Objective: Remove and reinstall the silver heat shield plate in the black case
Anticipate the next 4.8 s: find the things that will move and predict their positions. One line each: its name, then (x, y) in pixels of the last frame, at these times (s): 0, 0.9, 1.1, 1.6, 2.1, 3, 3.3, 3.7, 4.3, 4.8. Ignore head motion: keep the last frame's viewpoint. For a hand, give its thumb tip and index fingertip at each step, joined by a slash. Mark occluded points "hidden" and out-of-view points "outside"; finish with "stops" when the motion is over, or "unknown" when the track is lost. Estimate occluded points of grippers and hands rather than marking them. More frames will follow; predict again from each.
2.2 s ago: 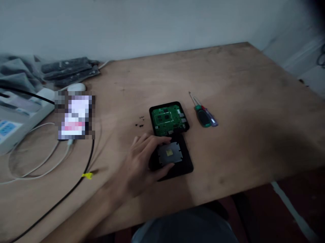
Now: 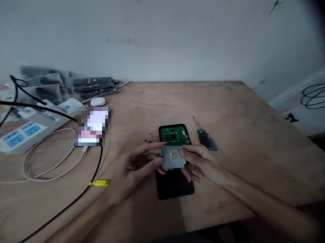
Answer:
left hand: (162, 162)/(167, 146) (160, 159)/(165, 144) (160, 159)/(165, 145) (161, 165)/(166, 146) (158, 156)/(165, 149) (155, 153)/(163, 152) (154, 153)/(161, 151) (160, 162)/(163, 141) (165, 167)/(159, 141) (166, 169)/(161, 143)

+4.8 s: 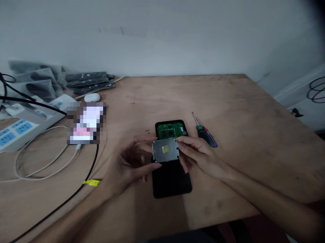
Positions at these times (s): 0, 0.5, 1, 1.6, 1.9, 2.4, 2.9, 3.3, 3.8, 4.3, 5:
silver heat shield plate with yellow pad: (166, 150) (165, 150) (164, 152) (162, 152) (163, 153) (161, 166) (174, 164) (172, 158) (167, 153) stops
left hand: (161, 167)/(156, 140) (161, 166)/(157, 141) (161, 167)/(158, 139) (161, 167)/(157, 142) (161, 169)/(158, 142) (167, 187)/(166, 153) (163, 175)/(160, 142) (166, 178)/(164, 145) (162, 172)/(160, 142) (162, 173)/(161, 140) (160, 168)/(158, 139)
right hand: (177, 144)/(172, 152) (177, 145)/(169, 150) (176, 147)/(170, 152) (178, 145)/(169, 135) (177, 152)/(183, 145) (164, 184)/(163, 154) (171, 182)/(169, 150) (170, 179)/(172, 147) (169, 169)/(170, 139) (169, 170)/(170, 140) (171, 165)/(171, 135)

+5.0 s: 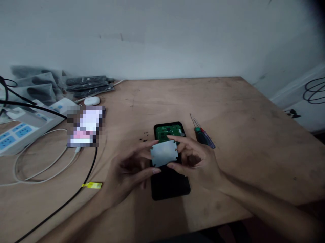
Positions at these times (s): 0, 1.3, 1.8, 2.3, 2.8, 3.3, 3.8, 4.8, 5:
silver heat shield plate with yellow pad: (165, 154) (172, 160) (175, 156) (169, 175) (169, 173) stops
left hand: (158, 170)/(156, 141) (159, 172)/(160, 154) (156, 164)/(161, 161) (155, 164)/(160, 162) (156, 164)/(159, 164) (155, 164)/(159, 163) (144, 152)/(148, 148) (138, 142)/(146, 141) (141, 143)/(145, 141)
right hand: (169, 167)/(169, 137) (172, 177)/(167, 146) (177, 173)/(166, 150) (164, 184)/(161, 165) (166, 181)/(162, 166) (165, 183)/(162, 165) (164, 170)/(165, 165) (205, 138)/(203, 138) (214, 135)/(214, 135)

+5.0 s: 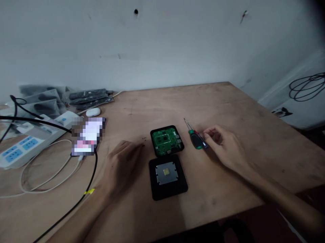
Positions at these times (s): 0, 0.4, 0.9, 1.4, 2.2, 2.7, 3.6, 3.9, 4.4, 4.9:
purple and red screwdriver: (199, 136) (199, 136) (199, 136) (198, 137) (199, 118) (162, 142) stops
small black screws: (143, 145) (143, 145) hidden hidden (139, 151) (134, 153) (138, 155) stops
left hand: (140, 148)/(143, 146) (147, 149)/(141, 150) (139, 148)/(144, 150) (149, 150)/(145, 159) (146, 150)/(133, 163) (141, 150)/(127, 165) (145, 149)/(134, 167) (144, 148)/(134, 167) (146, 149)/(135, 168) (146, 148)/(136, 166)
right hand: (205, 136)/(206, 136) (199, 134)/(202, 136) (200, 135)/(203, 135) (201, 136)/(207, 142) (206, 123)/(208, 126) (175, 127)/(177, 130) (172, 138)/(167, 142) stops

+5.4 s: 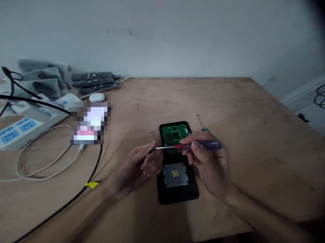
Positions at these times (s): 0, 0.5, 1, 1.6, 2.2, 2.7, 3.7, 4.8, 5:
purple and red screwdriver: (185, 147) (186, 150) (185, 146) (201, 135) (199, 150) (198, 158) (198, 159) (198, 147) (199, 150)
right hand: (191, 139)/(184, 144) (191, 145)/(183, 148) (192, 138)/(185, 143) (213, 125)/(203, 134) (195, 138)/(196, 152) (189, 150)/(193, 160) (189, 154)/(193, 163) (210, 131)/(206, 152) (223, 119)/(212, 153)

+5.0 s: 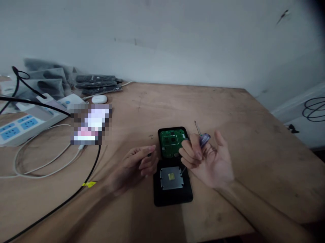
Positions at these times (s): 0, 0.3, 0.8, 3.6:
purple and red screwdriver: (194, 154) (193, 159) (188, 175) (176, 197)
left hand: (156, 146)/(141, 165) (163, 155)/(163, 172) (171, 160)/(167, 181) unknown
right hand: (216, 128)/(206, 158) (209, 132)/(212, 160) (218, 145)/(214, 181) (175, 203)/(185, 222)

